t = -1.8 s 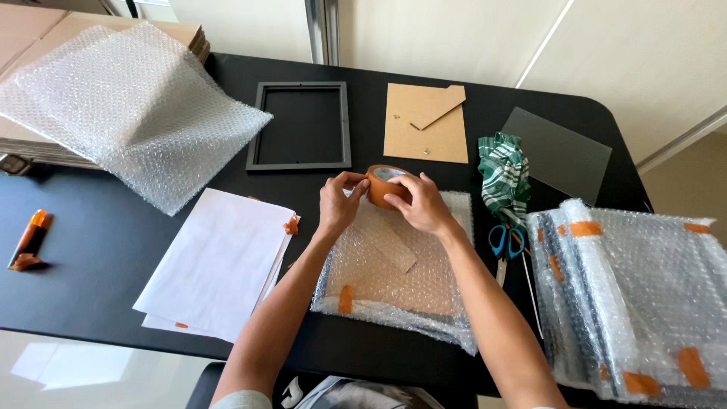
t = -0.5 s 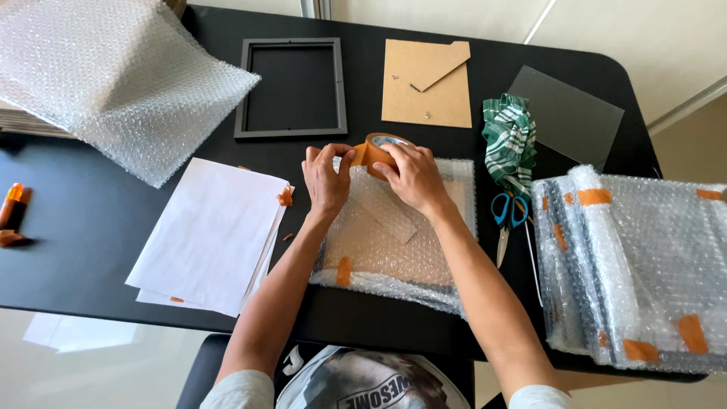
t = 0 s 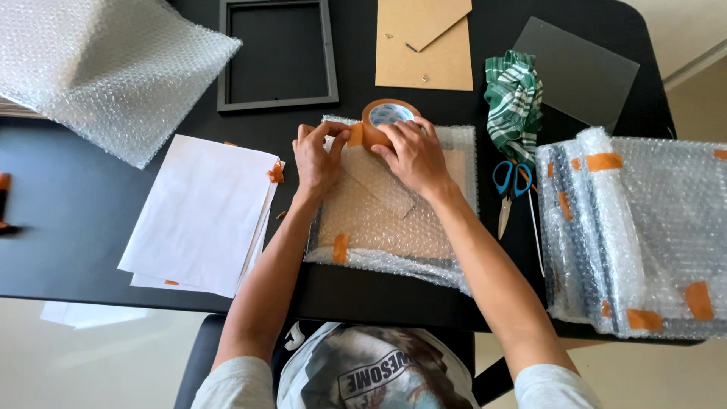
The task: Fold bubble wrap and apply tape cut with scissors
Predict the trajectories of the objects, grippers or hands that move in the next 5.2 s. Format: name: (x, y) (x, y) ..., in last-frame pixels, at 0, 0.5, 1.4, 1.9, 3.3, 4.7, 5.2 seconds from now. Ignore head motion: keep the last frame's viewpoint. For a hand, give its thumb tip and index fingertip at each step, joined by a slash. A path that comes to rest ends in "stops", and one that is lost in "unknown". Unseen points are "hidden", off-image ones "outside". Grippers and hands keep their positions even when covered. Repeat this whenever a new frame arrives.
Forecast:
orange tape roll: (390, 123) (390, 130) (388, 131) (382, 135) (378, 142) (394, 154) (394, 154)
blue-handled scissors: (509, 190) (507, 190) (408, 68) (354, 90) (356, 102) (512, 138) (522, 185)
cut piece of orange tape: hidden hidden hidden hidden hidden (352, 149) (446, 210)
left hand: (352, 133)/(348, 132) (354, 143)/(347, 134) (347, 140)/(344, 133) (343, 133)/(341, 131) (342, 135)/(341, 134) (351, 155)/(351, 144) (431, 219)/(444, 198)
right hand: (370, 148)/(378, 127) (501, 185)/(523, 189) (420, 59)/(405, 11) (352, 76)/(346, 48) (339, 90)/(353, 79) (480, 92)/(517, 113) (466, 205)/(471, 174)

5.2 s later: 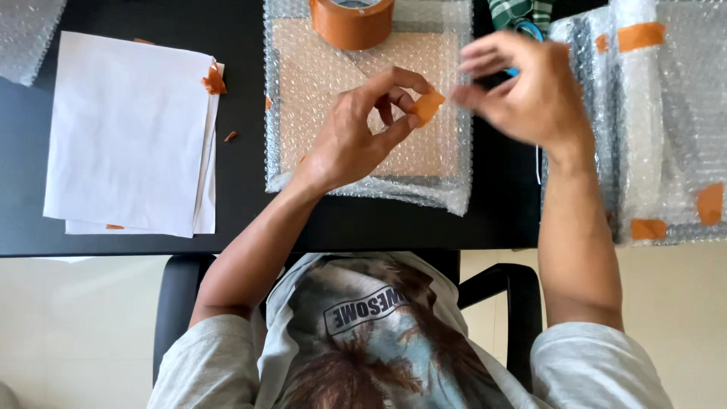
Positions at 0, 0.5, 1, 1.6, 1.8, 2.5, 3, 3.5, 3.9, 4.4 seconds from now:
cut piece of orange tape: (428, 107) (502, 145) (478, 197) (480, 169) (479, 176) (480, 155) (467, 157) (472, 175) (468, 156) (481, 159)
left hand: (410, 120)/(426, 89) (432, 134)/(419, 73) (434, 197)/(431, 199) (443, 207)/(439, 182) (441, 194)/(439, 186) (442, 181)/(436, 179) (444, 178)/(436, 178) (444, 177)/(432, 179) (438, 190)/(441, 181) (440, 181)/(432, 182)
right hand: (454, 98)/(462, 54) (514, 147)/(526, 149) (456, 215)/(475, 193) (466, 198)/(483, 168) (460, 203)/(479, 175) (459, 187)/(482, 155) (455, 183)/(465, 156) (450, 189)/(468, 174) (449, 189)/(467, 157) (476, 165)/(481, 159)

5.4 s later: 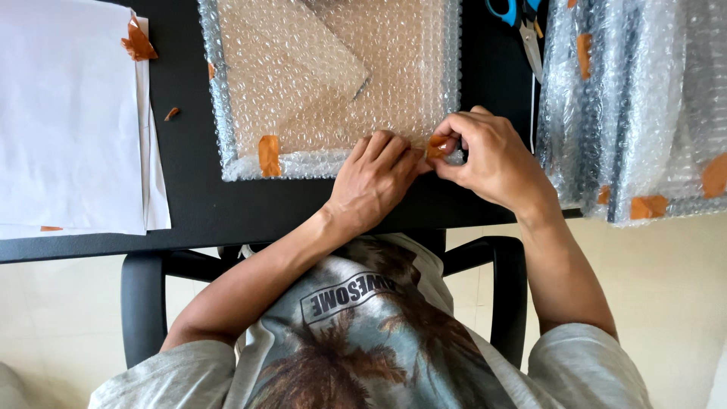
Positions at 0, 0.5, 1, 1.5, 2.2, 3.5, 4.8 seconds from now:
left hand: (420, 162)/(413, 158) (427, 165)/(415, 156) (427, 163)/(415, 155) (429, 178)/(424, 146) (304, 73)/(298, 60) outside outside
right hand: (431, 166)/(437, 141) (432, 159)/(456, 152) (431, 160)/(431, 137) (431, 170)/(434, 139) (388, 78)/(391, 30) outside outside

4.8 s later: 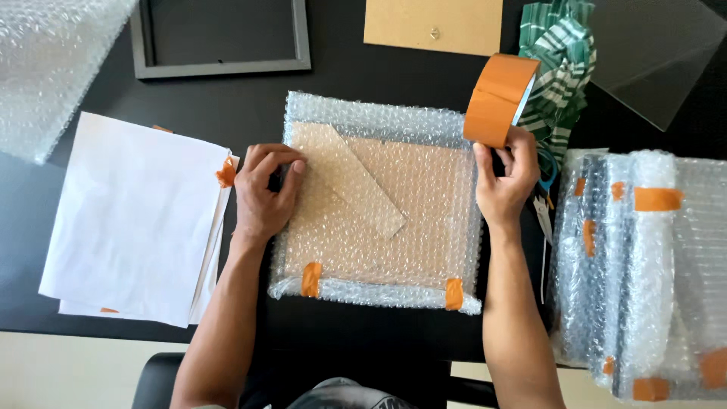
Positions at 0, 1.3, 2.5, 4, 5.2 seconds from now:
orange tape roll: (501, 100) (527, 128) (461, 81) (470, 108) (311, 153)
bubble-wrapped picture frame: (378, 202) (379, 193) (377, 233) (392, 261) (393, 263)
left hand: (300, 160)/(301, 161) (319, 121)/(285, 104) (303, 182)/(300, 165) (325, 207)/(327, 198) (314, 193)/(307, 186)
right hand: (482, 141)/(500, 131) (496, 155)/(515, 143) (454, 110)/(466, 90) (361, 214)/(363, 203) (308, 172)/(327, 158)

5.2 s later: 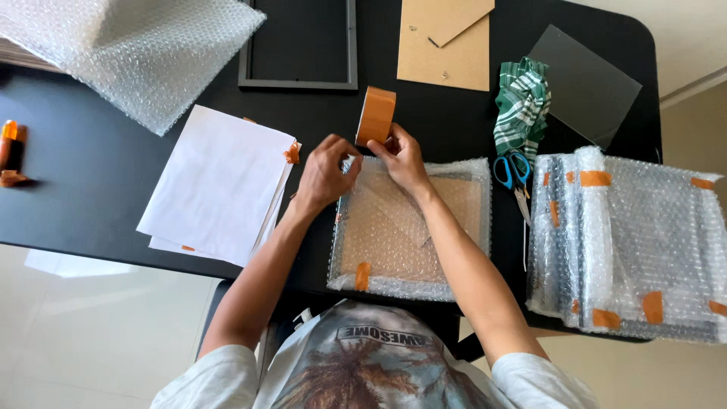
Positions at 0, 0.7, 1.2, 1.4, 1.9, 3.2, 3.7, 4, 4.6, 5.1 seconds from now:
left hand: (363, 161)/(358, 155) (383, 100)/(374, 100) (382, 93)/(375, 90) (382, 91)/(370, 90) (381, 90)/(372, 88) (384, 66)/(367, 84) (396, 79)/(382, 77) (398, 83)/(377, 79) (381, 100)/(379, 91) (383, 76)/(364, 92)
right hand: (362, 142)/(375, 137) (368, 144)/(375, 139) (370, 140)/(376, 138) (369, 139)/(376, 137) (369, 137)/(377, 137) stops

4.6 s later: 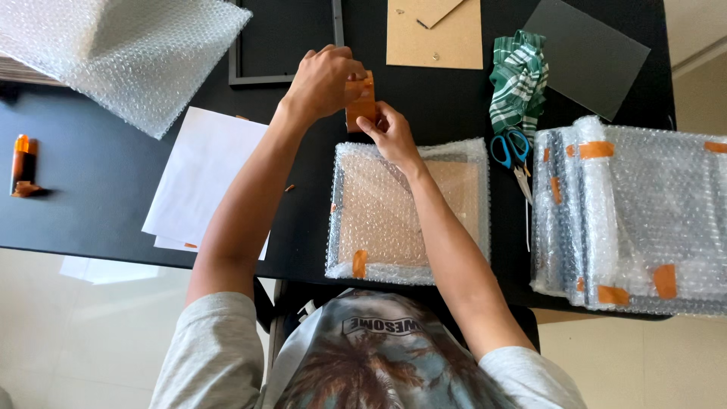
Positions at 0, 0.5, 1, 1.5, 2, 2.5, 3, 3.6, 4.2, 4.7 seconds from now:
left hand: (365, 87)/(363, 78) (364, 62)/(348, 81) (368, 66)/(358, 77) (362, 72)/(356, 80) (355, 73)/(352, 80) (362, 71)/(351, 76) (365, 87)/(354, 97) (360, 149)/(361, 132) (360, 187)/(348, 148) (350, 137)/(326, 103)
right hand: (357, 120)/(363, 118) (358, 120)/(367, 121) (357, 117)/(363, 114) (358, 118)/(365, 118) (357, 115)/(364, 116) (357, 114)/(364, 114) (357, 115)/(367, 120) (357, 131)/(364, 126) (355, 134)/(361, 129) (352, 119)/(377, 84)

